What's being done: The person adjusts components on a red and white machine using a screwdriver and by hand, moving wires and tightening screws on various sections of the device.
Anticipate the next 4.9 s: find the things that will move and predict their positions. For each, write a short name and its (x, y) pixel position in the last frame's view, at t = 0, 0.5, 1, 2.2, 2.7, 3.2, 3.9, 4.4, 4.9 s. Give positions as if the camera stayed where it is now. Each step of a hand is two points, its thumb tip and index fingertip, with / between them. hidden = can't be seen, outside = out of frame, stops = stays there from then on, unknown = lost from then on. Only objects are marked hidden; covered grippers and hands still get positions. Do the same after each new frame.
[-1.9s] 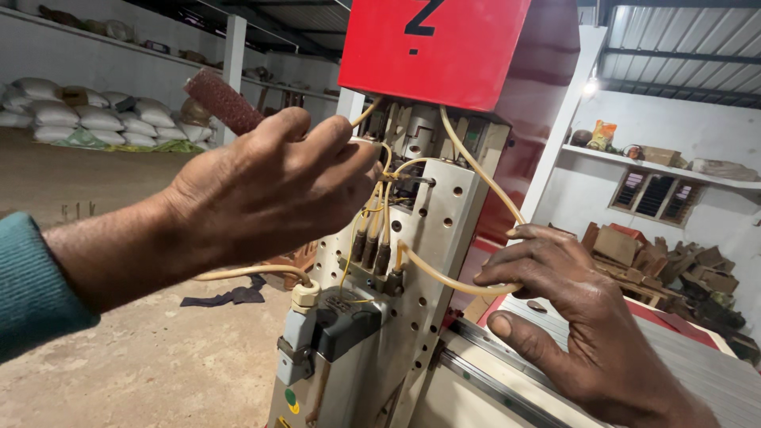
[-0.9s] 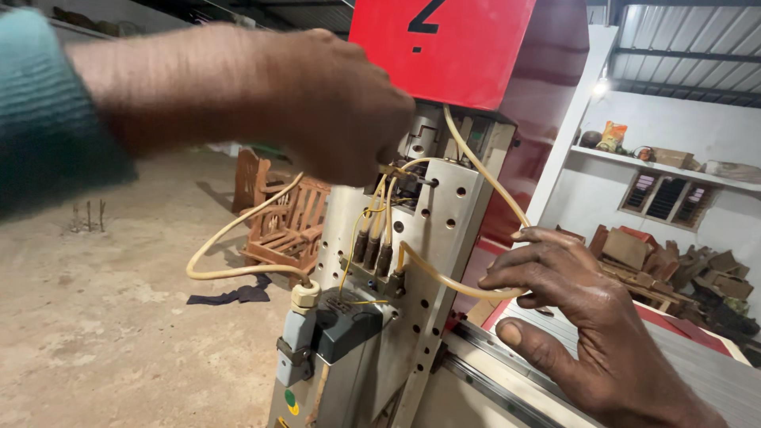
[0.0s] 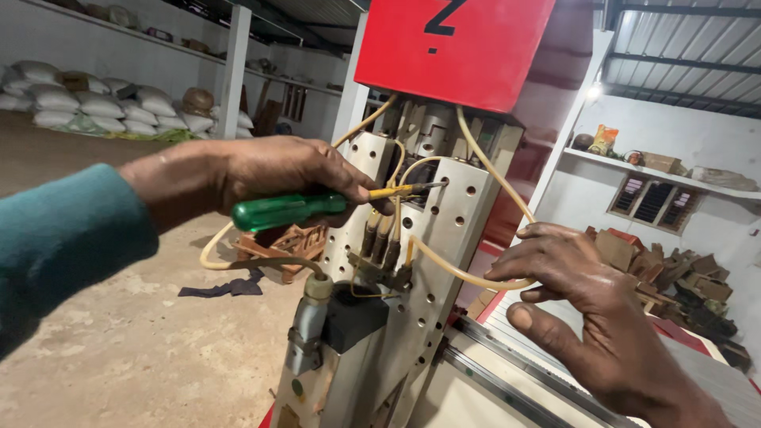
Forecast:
green-handled screwdriver: (335, 203) (342, 231) (353, 181) hidden hidden (365, 228) (354, 204) (364, 212) (327, 184)
reddish-brown sandpaper strip: hidden hidden hidden hidden hidden hidden (196, 182) (126, 116) (123, 136)
yellowish flexible tube: (514, 284) (519, 287) (525, 286) (520, 197) (520, 183) (520, 168) (534, 290) (537, 261) (537, 261)
left hand: (356, 192)/(369, 205) (365, 212)/(380, 232) (334, 209)/(352, 195) unknown
right hand: (512, 313)/(496, 280) (513, 310)/(501, 279) (515, 307)/(501, 278) (484, 211)/(504, 192) unknown

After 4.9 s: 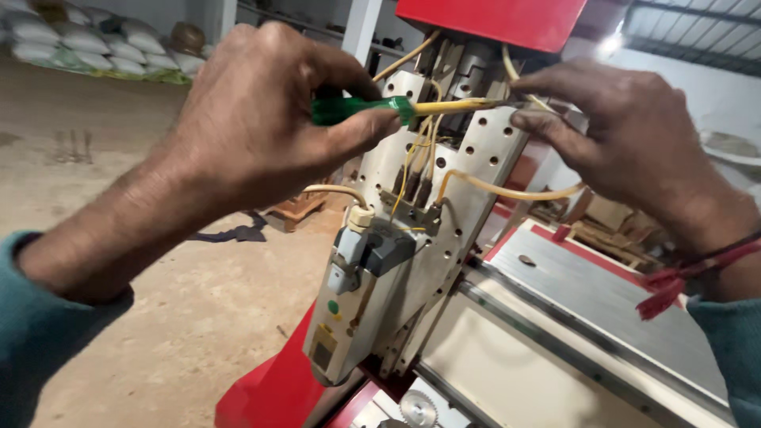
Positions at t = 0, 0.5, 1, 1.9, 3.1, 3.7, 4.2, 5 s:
green-handled screwdriver: (398, 111) (397, 130) (428, 101) (612, 48) (587, 26) (523, 11) (565, 19) (607, 130)
reddish-brown sandpaper strip: (227, 60) (219, 78) outside (281, 246) (296, 249) (299, 248) (296, 247) (293, 244)
left hand: (372, 117)/(362, 105) (388, 142)/(372, 123) (418, 98)/(392, 88) (385, 259)/(367, 211) (387, 247)/(348, 213) (390, 247)/(353, 215) (390, 247)/(354, 215) (383, 245)/(350, 209)
right hand: (523, 123)/(527, 96) (539, 118)/(540, 106) (520, 124)/(513, 106) (523, 107)/(536, 94) (526, 83)/(524, 78) (488, 82)/(499, 76) (511, 83)/(528, 82) (523, 111)/(540, 128)

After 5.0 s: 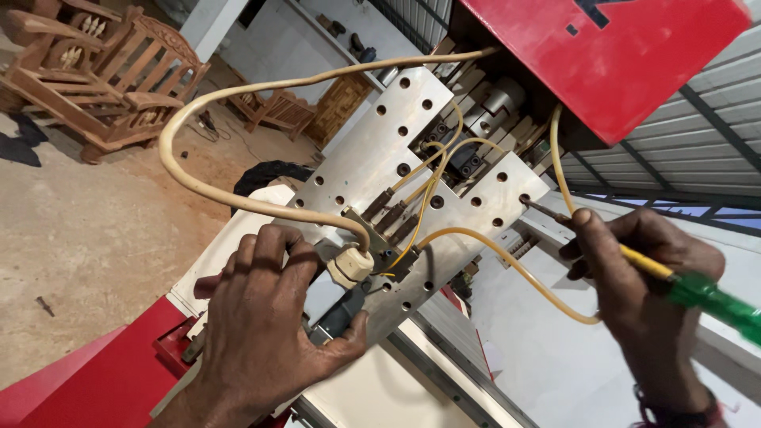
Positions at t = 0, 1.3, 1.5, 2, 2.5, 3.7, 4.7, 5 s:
green-handled screwdriver: (684, 287) (654, 229) (645, 229) (636, 240) (607, 228) (610, 80) (600, 137) (556, 162)
reddish-brown sandpaper strip: (208, 287) (200, 296) (199, 297) (198, 296) (199, 294) (200, 298) (196, 298) (193, 298)
left hand: (362, 319)/(320, 251) (362, 322)/(304, 247) (362, 323)/(305, 249) (363, 323)/(310, 253) stops
right hand: (586, 217)/(586, 238) (551, 223)/(543, 204) (545, 218)/(539, 204) (524, 220)/(532, 213) (513, 216)/(519, 207) (533, 148)/(521, 159) (516, 193)/(522, 183) (514, 212)/(502, 195)

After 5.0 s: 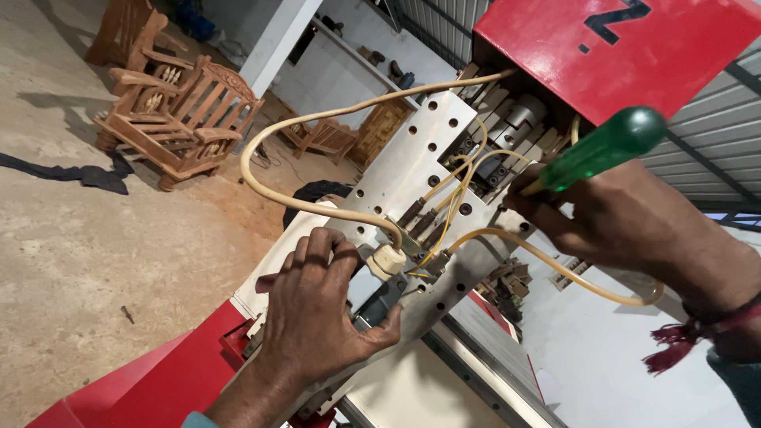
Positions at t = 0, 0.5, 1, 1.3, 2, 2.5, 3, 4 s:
green-handled screwdriver: (568, 166) (608, 137) (647, 208) (633, 207) (536, 204) (513, 195) (484, 188) (438, 170)
reddish-brown sandpaper strip: (265, 283) (262, 280) (263, 280) (250, 296) hidden hidden hidden hidden
left hand: (400, 311)/(356, 254) (399, 313)/(361, 257) (397, 312)/(352, 253) (391, 316)/(344, 251) (650, 235)/(586, 229) (640, 204)/(585, 222) (548, 173)/(525, 198) (459, 168)/(451, 157)
right hand: (533, 212)/(521, 198) (526, 188)/(557, 199) (542, 197)/(546, 213) (529, 208)/(556, 216) (536, 230)/(531, 212) (544, 221)/(522, 199) (525, 209)/(502, 196) (510, 208)/(494, 196)

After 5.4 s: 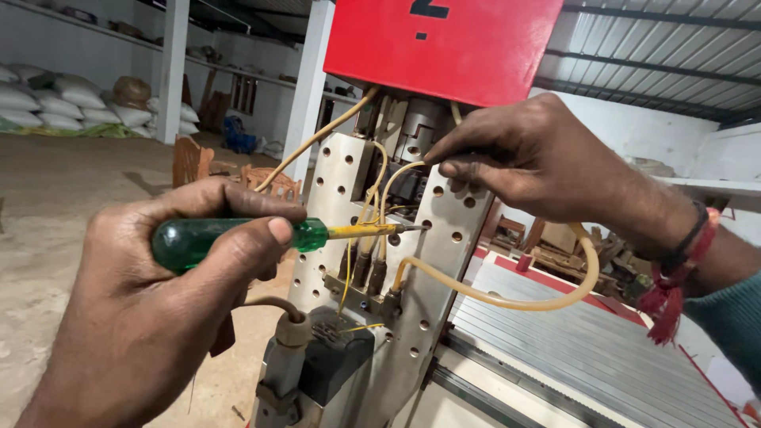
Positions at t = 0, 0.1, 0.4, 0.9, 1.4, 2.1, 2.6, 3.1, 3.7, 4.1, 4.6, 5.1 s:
green-handled screwdriver: (303, 234) (311, 231) (302, 230) (298, 234) (281, 220) (283, 199) (294, 174) (312, 181) (354, 214) (325, 228) (270, 254) (312, 320)
reddish-brown sandpaper strip: (224, 338) (227, 342) (219, 331) (196, 286) (175, 246) hidden hidden hidden hidden (245, 136) hidden hidden
left hand: (267, 226)/(276, 220) (276, 229)/(280, 220) (270, 235)/(273, 217) (257, 269)/(266, 253) (231, 249)/(245, 240) (274, 189)/(250, 201) (294, 167)/(273, 171) (296, 184)/(273, 171) (329, 226)/(339, 208) (323, 321)/(359, 305) (253, 278)/(245, 252) (294, 353)/(268, 332)
right hand: (449, 170)/(429, 161) (442, 187)/(418, 179) (404, 227)/(386, 223) (404, 234)/(399, 224) (389, 234)/(413, 214) (390, 232)/(391, 205) (387, 223)/(396, 207) (394, 239)/(414, 215) (412, 241)/(422, 215) (425, 234)/(423, 215) (470, 156)/(467, 149) (494, 238)/(500, 217)

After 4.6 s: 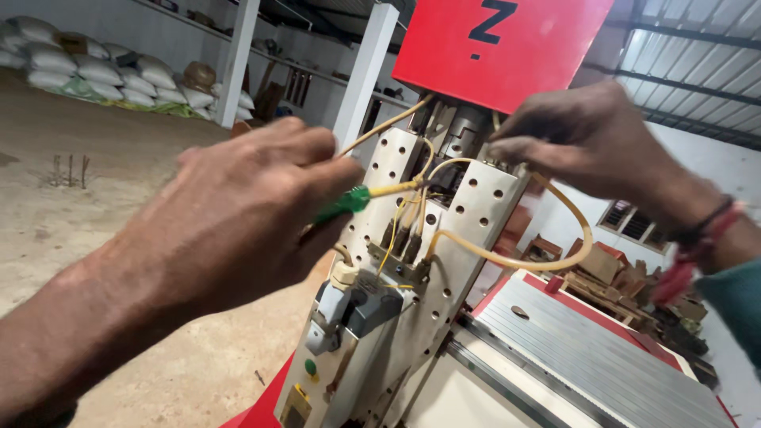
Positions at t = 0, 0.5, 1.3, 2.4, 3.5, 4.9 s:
green-handled screwdriver: (353, 199) (375, 242) (367, 253) (579, 206) (595, 228) (572, 257)
left hand: (342, 211)/(337, 195) (362, 260)/(347, 245) (365, 267)/(349, 265) (374, 282)/(374, 263) stops
right hand: (500, 155)/(498, 150) (513, 224)/(520, 209) (518, 230)/(542, 223) (495, 209)/(493, 197) (512, 225)/(509, 214) (497, 233)/(495, 212)

